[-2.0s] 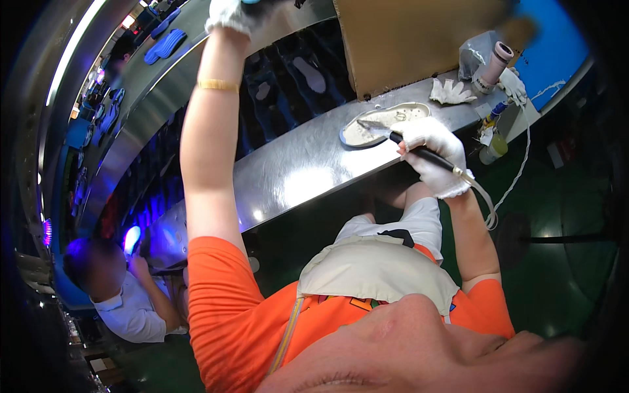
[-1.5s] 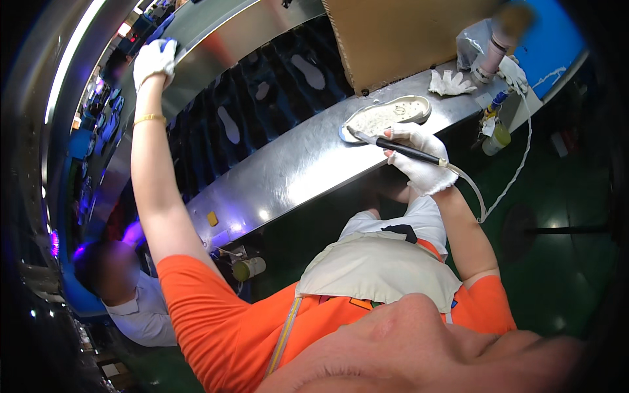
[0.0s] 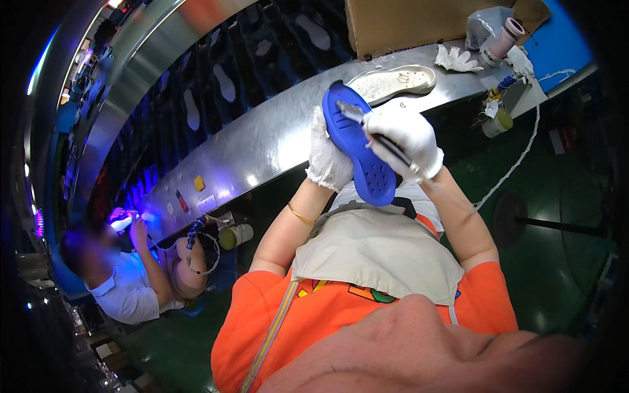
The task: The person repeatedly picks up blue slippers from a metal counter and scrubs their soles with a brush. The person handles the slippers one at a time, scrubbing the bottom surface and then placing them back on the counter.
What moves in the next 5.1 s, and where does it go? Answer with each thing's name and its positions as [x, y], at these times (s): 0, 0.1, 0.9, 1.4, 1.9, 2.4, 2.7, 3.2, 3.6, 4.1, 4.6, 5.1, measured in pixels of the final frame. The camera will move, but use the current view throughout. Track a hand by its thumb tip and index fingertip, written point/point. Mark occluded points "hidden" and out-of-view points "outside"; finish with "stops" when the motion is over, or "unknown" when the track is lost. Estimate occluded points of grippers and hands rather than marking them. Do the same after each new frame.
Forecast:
black-handled brush with hose: [381, 139] [381, 160] [381, 155] [397, 172] [378, 165] [378, 142] [383, 149] [382, 147] [387, 135] [392, 129] [396, 121] [389, 135]
blue slipper sole: [358, 142] [351, 135] [354, 145] [355, 167] [325, 115] [302, 93] [331, 91] [338, 104] [328, 103] [320, 126] [355, 141] [345, 132]
left hand: [310, 110]/[353, 101] [303, 107]/[351, 96] [314, 118]/[352, 110] [319, 136]/[367, 139] [280, 121]/[348, 96] [249, 111]/[324, 73] [279, 92]/[348, 82] [331, 73]/[348, 94] [317, 67]/[340, 85] [296, 108]/[329, 103] [321, 118]/[368, 114] [308, 111]/[348, 102]
right hand: [378, 140]/[374, 132] [374, 155]/[368, 146] [371, 155]/[369, 139] [384, 178]/[386, 168] [366, 168]/[369, 159] [368, 150]/[369, 140] [370, 164]/[369, 155] [371, 158]/[368, 153] [378, 147]/[376, 143] [379, 131]/[379, 120] [386, 119]/[385, 108] [373, 141]/[372, 130]

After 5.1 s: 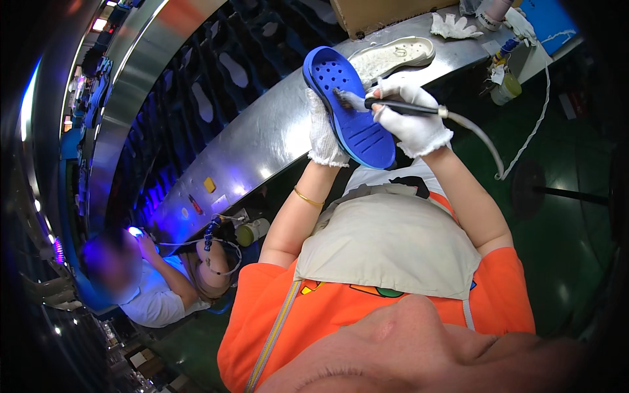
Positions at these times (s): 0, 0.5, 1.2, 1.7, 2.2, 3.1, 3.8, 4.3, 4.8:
black-handled brush with hose: [391, 105] [377, 134] [383, 121] [383, 122] [378, 122] [395, 115] [376, 128] [372, 115] [395, 54]
blue slipper sole: [347, 109] [324, 96] [321, 72] [324, 69] [334, 69] [354, 103] [329, 72] [332, 86] [343, 89]
left hand: [305, 92]/[345, 79] [279, 87]/[324, 69] [277, 90]/[321, 63] [280, 75]/[328, 58] [293, 60]/[342, 58] [345, 71]/[361, 84] [289, 71]/[337, 61] [302, 90]/[335, 75] [305, 88]/[349, 73]
right hand: [376, 113]/[373, 102] [362, 141]/[359, 128] [365, 131]/[367, 121] [371, 130]/[368, 124] [372, 139]/[368, 128] [390, 132]/[380, 124] [361, 136]/[358, 133] [358, 120]/[355, 111] [372, 51]/[374, 44]

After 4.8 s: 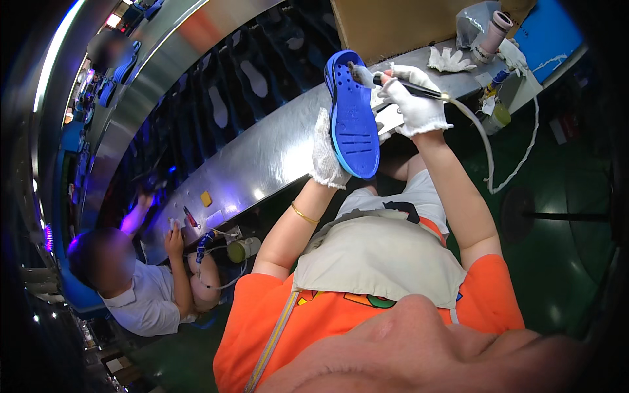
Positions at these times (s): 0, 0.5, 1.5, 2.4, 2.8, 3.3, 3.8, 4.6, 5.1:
black-handled brush with hose: [401, 85] [386, 114] [403, 89] [396, 112] [347, 113] [388, 131] [396, 107] [413, 115] [403, 121]
blue slipper sole: [352, 115] [339, 116] [342, 131] [339, 128] [359, 154] [339, 126] [340, 138] [291, 79] [153, 3]
left hand: [318, 111]/[358, 101] [310, 108]/[344, 100] [310, 120]/[353, 115] [310, 124]/[345, 116] [331, 133]/[358, 125] [310, 127]/[340, 115] [312, 131]/[351, 122] [246, 72]/[302, 56] [178, 8]/[163, 3]
right hand: [382, 82]/[383, 76] [380, 125]/[376, 120] [402, 86]/[400, 82] [403, 105]/[396, 97] [372, 102]/[357, 100] [393, 123]/[388, 116] [398, 103]/[398, 98] [410, 120]/[416, 121] [397, 126]/[399, 110]

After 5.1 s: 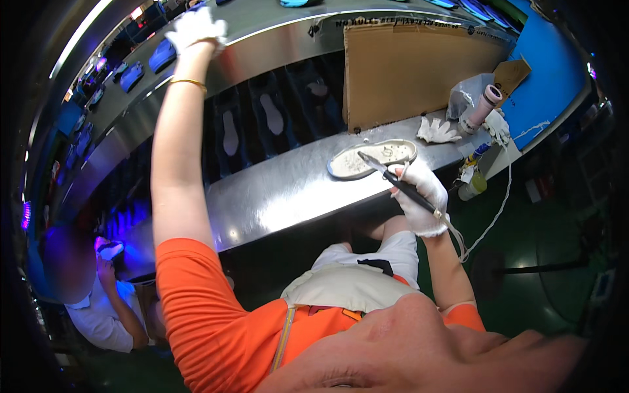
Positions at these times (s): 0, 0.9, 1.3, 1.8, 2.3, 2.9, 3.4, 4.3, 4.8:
black-handled brush with hose: [400, 184] [392, 207] [401, 186] [380, 186] [379, 219] [371, 209] [367, 240] [360, 212] [367, 205]
blue slipper sole: [163, 54] [189, 65] [288, 177] [342, 220] [342, 216] [344, 219] [338, 236] [307, 171] [312, 164]
left hand: [218, 22]/[205, 10] [186, 41]/[168, 34] [286, 166]/[311, 157] [303, 180]/[349, 173] [302, 185]/[347, 179] [313, 192]/[341, 182] [307, 197]/[345, 201] [272, 177]/[327, 151] [269, 172]/[334, 147]
right hand: [393, 187]/[399, 174] [385, 210]/[389, 210] [395, 191]/[402, 178] [369, 190]/[374, 181] [370, 225]/[371, 219] [360, 212]/[362, 201] [358, 247]/[360, 239] [349, 215]/[351, 211] [361, 201]/[361, 200]

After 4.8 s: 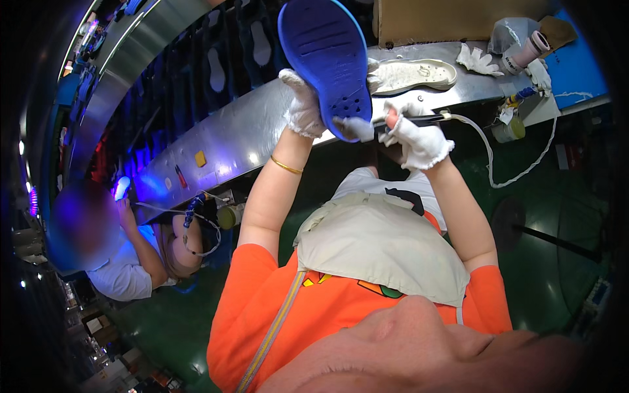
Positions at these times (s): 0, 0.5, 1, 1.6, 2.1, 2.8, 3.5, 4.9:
black-handled brush with hose: [395, 123] [394, 124] [390, 122] [413, 105] [413, 95] [396, 121] [394, 136] [397, 149]
blue slipper sole: [329, 67] [355, 72] [350, 88] [302, 58] [367, 114] [347, 98] [350, 73] [338, 58]
left hand: [274, 79]/[358, 52] [326, 57]/[367, 69] [352, 56]/[364, 77] [247, 49]/[299, 31] [341, 93]/[376, 85] [308, 83]/[344, 71] [316, 82]/[357, 68] [293, 53]/[346, 43]
right hand: [389, 117]/[388, 116] [385, 132]/[385, 128] [381, 132]/[378, 126] [404, 114]/[406, 102] [396, 97]/[401, 84] [384, 126]/[383, 112] [381, 143]/[382, 131] [387, 155]/[391, 151]

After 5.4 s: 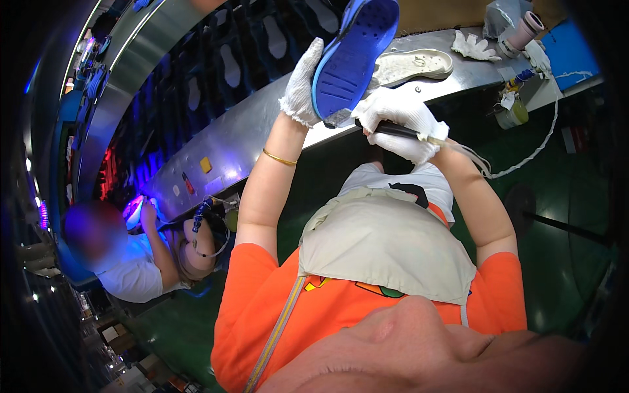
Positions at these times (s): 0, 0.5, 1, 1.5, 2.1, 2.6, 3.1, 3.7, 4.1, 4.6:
black-handled brush with hose: [383, 128] [391, 118] [401, 102] [391, 110] [414, 58] [404, 98] [400, 97] [408, 113] [407, 118] [411, 109]
blue slipper sole: [354, 57] [371, 85] [353, 67] [357, 86] [364, 88] [355, 86] [349, 83] [350, 91] [350, 90] [352, 81]
left hand: [313, 40]/[362, 47] [357, 57]/[377, 73] [319, 52]/[364, 57] [328, 80]/[357, 73] [331, 77]/[372, 70] [324, 69]/[363, 66] [311, 72]/[356, 64] [324, 71]/[356, 69] [333, 68]/[356, 68] [332, 61]/[358, 64]
right hand: [376, 136]/[377, 131] [382, 131]/[380, 125] [391, 111]/[387, 106] [378, 114]/[376, 105] [404, 55]/[403, 49] [403, 104]/[398, 97] [396, 114]/[396, 102] [403, 121]/[401, 109] [404, 126]/[402, 115] [426, 107]/[418, 97]

